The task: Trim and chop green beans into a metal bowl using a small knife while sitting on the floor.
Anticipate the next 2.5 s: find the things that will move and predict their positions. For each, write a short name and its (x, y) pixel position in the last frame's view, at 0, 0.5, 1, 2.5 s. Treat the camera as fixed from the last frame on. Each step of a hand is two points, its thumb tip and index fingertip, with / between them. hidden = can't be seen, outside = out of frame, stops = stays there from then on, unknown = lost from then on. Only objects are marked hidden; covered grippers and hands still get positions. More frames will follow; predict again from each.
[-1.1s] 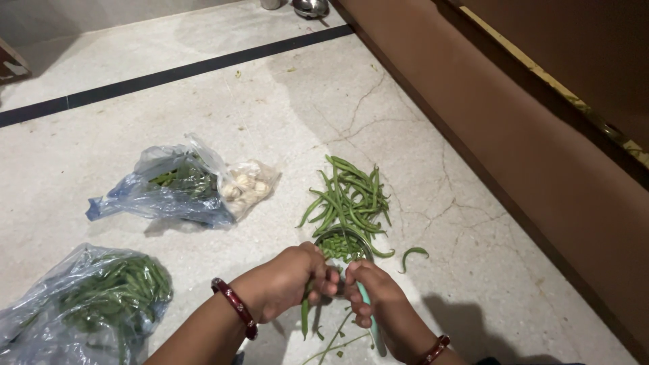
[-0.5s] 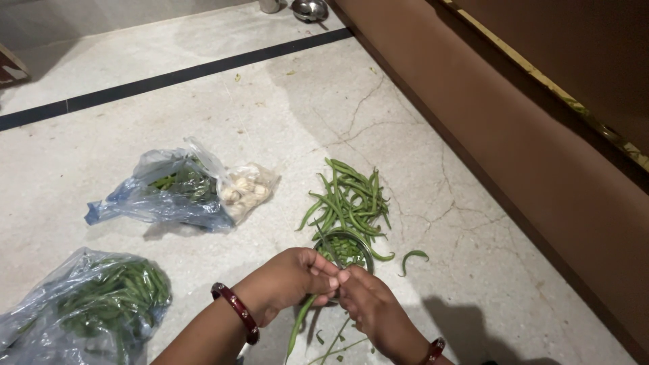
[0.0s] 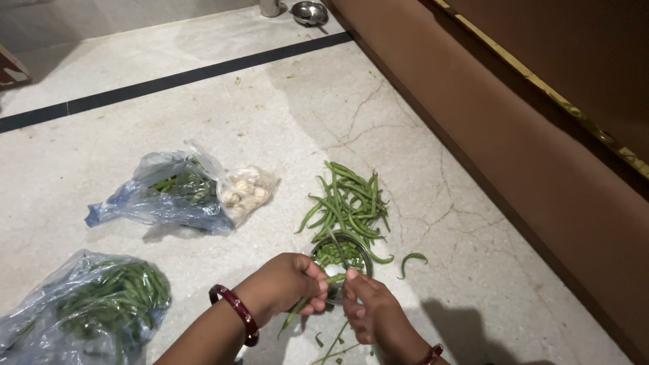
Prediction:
long green bean: (303, 301) (325, 279) (328, 281) (336, 279)
right hand: (351, 271)/(352, 295) (350, 273)/(352, 300) (341, 279)/(339, 293) (348, 271)/(343, 298)

